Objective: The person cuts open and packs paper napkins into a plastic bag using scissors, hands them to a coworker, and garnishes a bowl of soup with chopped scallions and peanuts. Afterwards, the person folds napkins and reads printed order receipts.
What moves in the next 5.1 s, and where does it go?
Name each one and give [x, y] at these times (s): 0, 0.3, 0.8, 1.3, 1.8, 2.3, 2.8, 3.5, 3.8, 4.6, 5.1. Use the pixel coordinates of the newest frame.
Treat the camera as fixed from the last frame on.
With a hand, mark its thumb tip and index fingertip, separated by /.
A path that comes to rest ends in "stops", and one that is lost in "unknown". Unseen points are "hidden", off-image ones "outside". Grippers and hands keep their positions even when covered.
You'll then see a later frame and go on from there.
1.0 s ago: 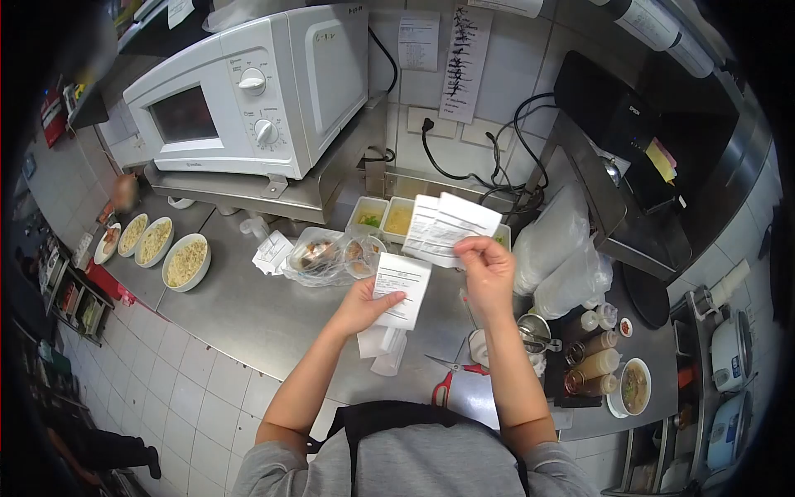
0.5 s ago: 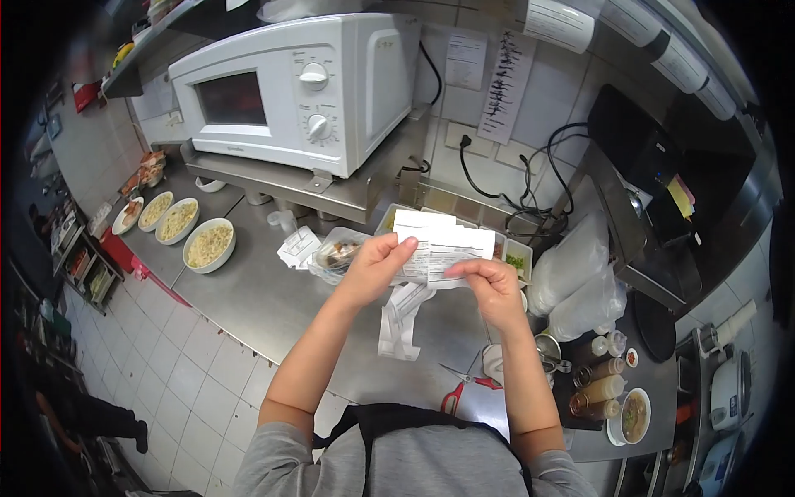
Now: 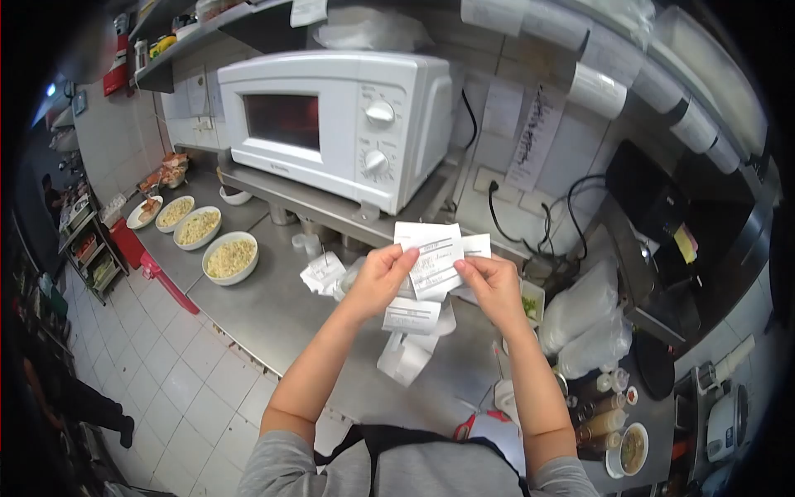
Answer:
long strip of printed receipts: [416, 280] [370, 254] [329, 273] [330, 268] [409, 262] [462, 262] [456, 250] [454, 290] [473, 295] [418, 325] [381, 315]
small white order receipt: [437, 267] [412, 77] outside stops
bunch of white order receipts: [473, 255] [449, 101] [360, 20] [392, 27] [451, 245] [513, 245] [499, 231] [498, 264] [488, 240] [432, 131] [418, 41]
white printed order receipt: hidden hidden hidden hidden hidden hidden hidden hidden [426, 220] [440, 68] [401, 10]
left hand: [416, 254]/[430, 252] [352, 241]/[371, 227] [315, 262]/[331, 247] [322, 282]/[330, 238] [403, 266]/[387, 206] [443, 271]/[427, 211] [437, 314]/[414, 242] [443, 255]/[463, 268] [419, 234]/[444, 236] [411, 320]/[418, 319] [373, 317]/[382, 315]
right hand: [459, 269]/[458, 262] [441, 86]/[443, 87] [369, 3]/[366, 10] [405, 24]/[405, 8] [464, 251]/[476, 226] [506, 264]/[506, 250] [477, 214]/[473, 211] [495, 280]/[490, 266] [483, 294]/[475, 294] [447, 81]/[445, 95] outside/[412, 12]

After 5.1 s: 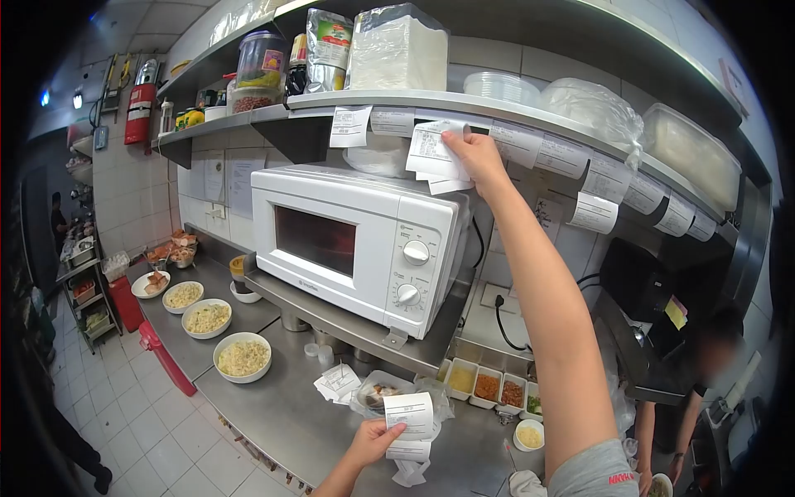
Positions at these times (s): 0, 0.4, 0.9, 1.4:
long strip of printed receipts: [410, 426] [419, 429] [410, 431] [445, 443]
bunch of white order receipts: [447, 179] [448, 183] [441, 180] [479, 412]
left hand: [403, 428]/[410, 425] [412, 431]/[420, 428] [402, 433]/[409, 431] [437, 424]/[449, 427]
right hand: [442, 135]/[442, 149] [442, 141]/[441, 149] [439, 145]/[444, 158] [484, 419]/[482, 397]

